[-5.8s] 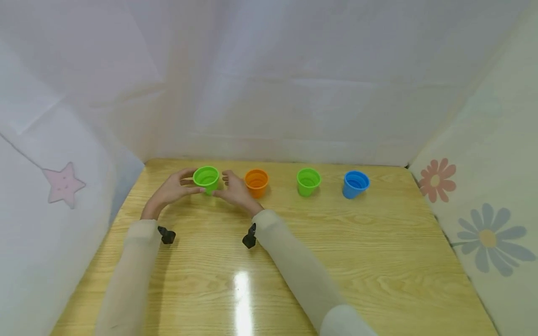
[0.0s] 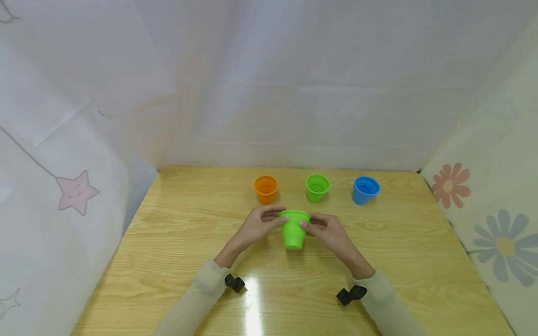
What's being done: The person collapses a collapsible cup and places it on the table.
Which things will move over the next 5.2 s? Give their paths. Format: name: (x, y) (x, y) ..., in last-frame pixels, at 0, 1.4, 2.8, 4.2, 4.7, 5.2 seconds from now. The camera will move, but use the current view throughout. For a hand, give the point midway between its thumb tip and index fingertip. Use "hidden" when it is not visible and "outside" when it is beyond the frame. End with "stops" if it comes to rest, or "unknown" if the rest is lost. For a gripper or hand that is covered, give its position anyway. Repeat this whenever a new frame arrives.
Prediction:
left hand: (279, 214) (277, 218) (277, 218) (279, 222) stops

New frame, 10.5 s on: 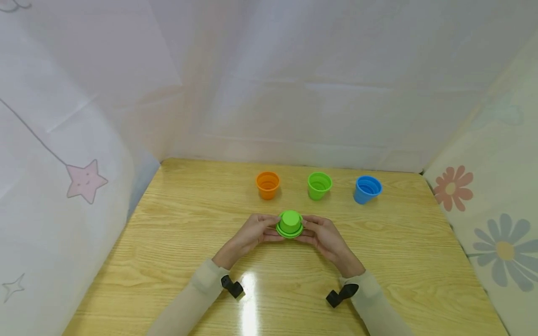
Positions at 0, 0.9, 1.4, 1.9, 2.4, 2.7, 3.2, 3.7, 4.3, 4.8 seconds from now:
green collapsible cup: (290, 225) (292, 229) (291, 234) (291, 237) (287, 232) (287, 230) stops
right hand: (293, 219) (292, 225) (292, 229) (290, 232) (289, 229) stops

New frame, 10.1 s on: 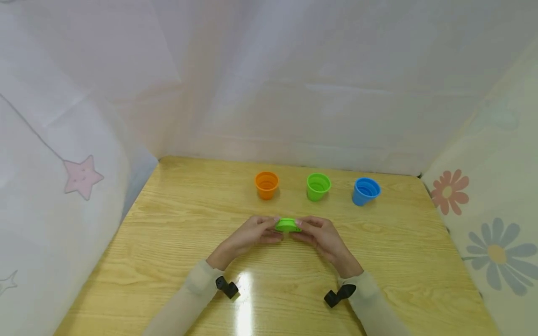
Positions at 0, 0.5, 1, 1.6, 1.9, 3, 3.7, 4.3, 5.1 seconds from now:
green collapsible cup: (288, 225) (285, 227) (286, 229) (284, 227) (281, 227) (242, 209) (221, 197) (220, 189) (220, 189)
left hand: (275, 223) (271, 225) (272, 225) (269, 225) (265, 224) (227, 206) (206, 194) (203, 187) (203, 188)
right hand: (288, 223) (286, 225) (292, 222) (290, 227) (286, 225) (246, 208) (224, 197) (222, 188) (225, 189)

